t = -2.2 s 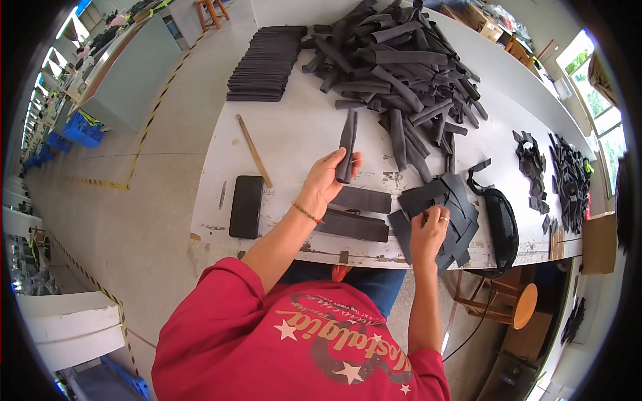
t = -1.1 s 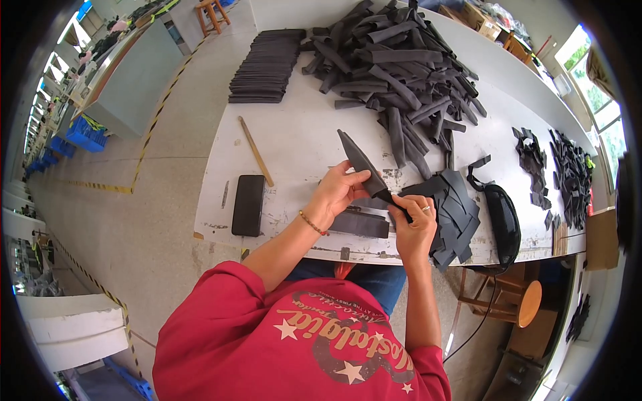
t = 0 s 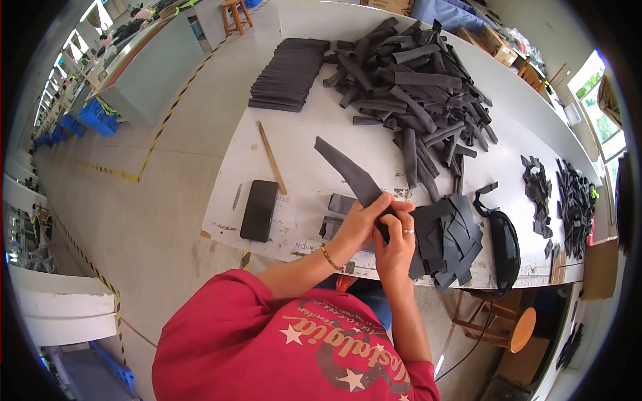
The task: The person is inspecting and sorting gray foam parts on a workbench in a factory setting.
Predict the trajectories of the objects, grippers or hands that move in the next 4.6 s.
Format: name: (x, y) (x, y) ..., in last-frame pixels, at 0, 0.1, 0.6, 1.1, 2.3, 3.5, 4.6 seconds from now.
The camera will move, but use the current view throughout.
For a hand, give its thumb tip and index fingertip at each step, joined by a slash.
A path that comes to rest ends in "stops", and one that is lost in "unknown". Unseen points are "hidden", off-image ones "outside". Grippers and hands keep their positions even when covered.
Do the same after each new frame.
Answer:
gray fabric sleeve: (355, 177) (347, 168) (350, 181) (348, 185) (349, 183) (357, 237) (364, 237)
left hand: (386, 191)/(393, 201) (381, 186)/(388, 195) (379, 191)/(390, 192) (373, 195)/(390, 193) (348, 179)/(373, 170) (340, 245)/(342, 223) (340, 248)/(347, 223)
right hand: (376, 227)/(385, 218) (378, 228)/(387, 220) (383, 234)/(389, 230) (386, 237)/(391, 237) (385, 220)/(392, 209) (387, 239)/(395, 237) (379, 259)/(393, 235)

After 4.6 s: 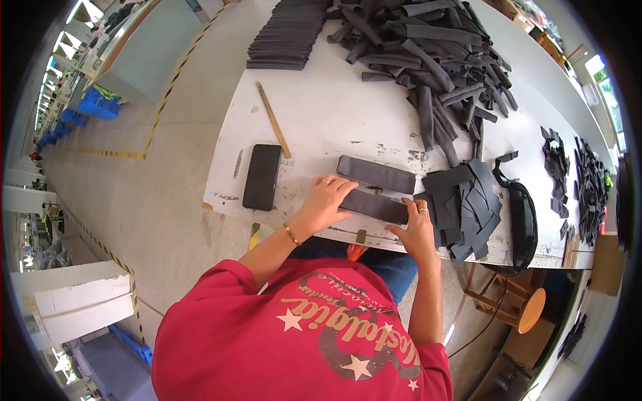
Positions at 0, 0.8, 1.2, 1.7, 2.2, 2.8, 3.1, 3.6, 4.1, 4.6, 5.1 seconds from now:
gray fabric sleeve: (425, 118) (429, 114) (427, 109) (406, 147) (447, 182) (442, 181) (429, 180) (408, 188) (397, 189) (388, 187) (384, 176)
flat black rectangular insert: hidden hidden hidden hidden (450, 197) (446, 186) (438, 199) (421, 197) (411, 196) (402, 194) (434, 194)
flat black rectangular insert: hidden hidden hidden hidden hidden hidden (454, 198) (445, 205) (423, 194) (435, 190) hidden
left hand: (349, 214)/(356, 187) (417, 112)/(416, 113) (423, 116)/(422, 119) (395, 132)/(395, 130) (454, 181)/(453, 175) (445, 172)/(438, 169) (429, 171)/(435, 161) (429, 182)/(429, 180) (428, 177)/(422, 176) (416, 168)/(412, 173) (381, 148)/(390, 153)
right hand: (392, 226)/(407, 201) (468, 217)/(471, 213) (473, 207)/(477, 195) (454, 180)/(456, 180) (476, 194)/(477, 198) (476, 197)/(484, 193) (449, 199)/(444, 195) (456, 196)/(444, 198) (425, 195)/(424, 205) (447, 195)/(454, 192) (428, 205)/(434, 205)

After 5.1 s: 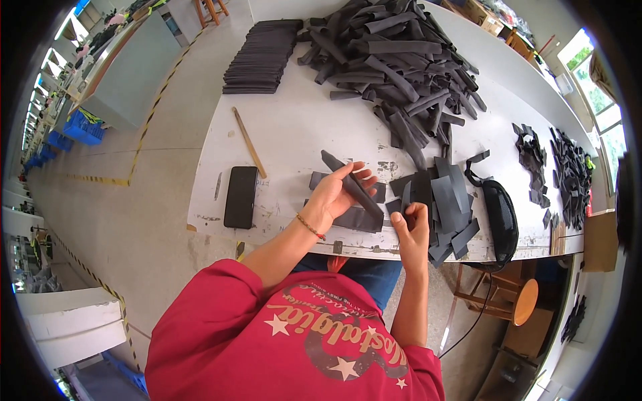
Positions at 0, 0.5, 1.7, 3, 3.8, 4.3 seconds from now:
gray fabric sleeve: (354, 187) (361, 189) (362, 181) (339, 166) (344, 169) (345, 170)
flat black rectangular insert: (405, 200) (404, 217) (403, 215) (371, 213) (387, 209) hidden
left hand: (352, 162)/(361, 166) (369, 189)/(371, 178) (370, 181)/(374, 166) (364, 169)/(376, 175) (350, 153)/(368, 150) (364, 171)/(384, 170)
right hand: (400, 212)/(407, 212) (400, 227)/(412, 206) (407, 227)/(411, 211) (369, 227)/(380, 217) (385, 221)/(390, 218) (385, 214)/(390, 213)

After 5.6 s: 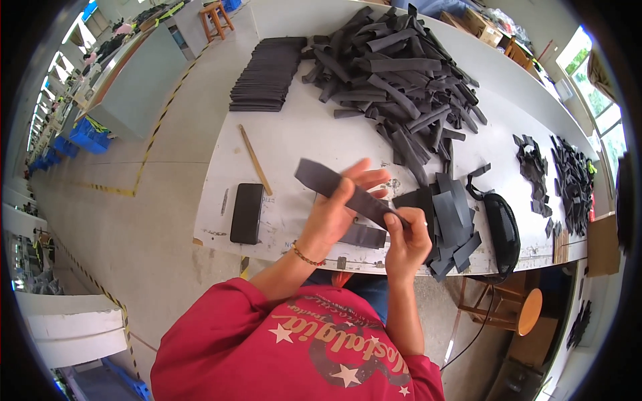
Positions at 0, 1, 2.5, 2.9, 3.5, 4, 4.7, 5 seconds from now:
gray fabric sleeve: (349, 194) (344, 230) (355, 236) stops
gray fabric sleeve: (413, 163) (413, 163) (372, 186) (359, 181) (364, 186) (363, 189) (364, 187) (352, 171)
flat black rectangular insert: hidden hidden (411, 223) (396, 237) (395, 232) (399, 229) (400, 226) (381, 229)
left hand: (341, 173)/(365, 168) (328, 213)/(325, 210) (371, 182)/(376, 175) (366, 189)/(367, 180) (369, 199)/(371, 186) (369, 199)/(374, 189) (381, 211)/(372, 179) (384, 202)/(390, 191)
right hand: (386, 217)/(390, 213) (385, 236)/(390, 234) (401, 231)/(418, 230) (385, 249)/(401, 230) (393, 241)/(402, 226) (400, 237)/(406, 225) (402, 230)/(404, 219) (375, 230)/(390, 217)

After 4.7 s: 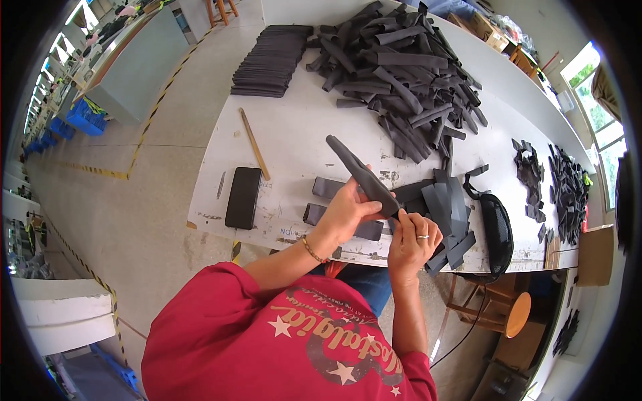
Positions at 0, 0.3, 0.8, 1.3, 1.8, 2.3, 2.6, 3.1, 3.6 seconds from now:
gray fabric sleeve: (364, 176) (354, 160) (335, 170) (333, 165) (326, 163) (328, 169) (338, 175) stops
flat black rectangular insert: (398, 218) (379, 219) (374, 210) (371, 207) (368, 205) (379, 211) (385, 219) hidden hidden
left hand: (380, 202)/(372, 169) (384, 192)/(390, 182) (367, 178)/(377, 181) (364, 176)/(372, 181) (361, 174)/(366, 177) (343, 159)/(360, 156) (355, 170)/(374, 170) (350, 163)/(362, 165) (353, 160)/(358, 163)
right hand: (399, 222)/(403, 211) (372, 221)/(389, 208) (371, 226)/(377, 223) (366, 220)/(371, 220) (370, 222)/(379, 217) (379, 226)/(387, 224) (376, 227)/(384, 226) (368, 228)/(374, 227) (368, 232)/(372, 230)

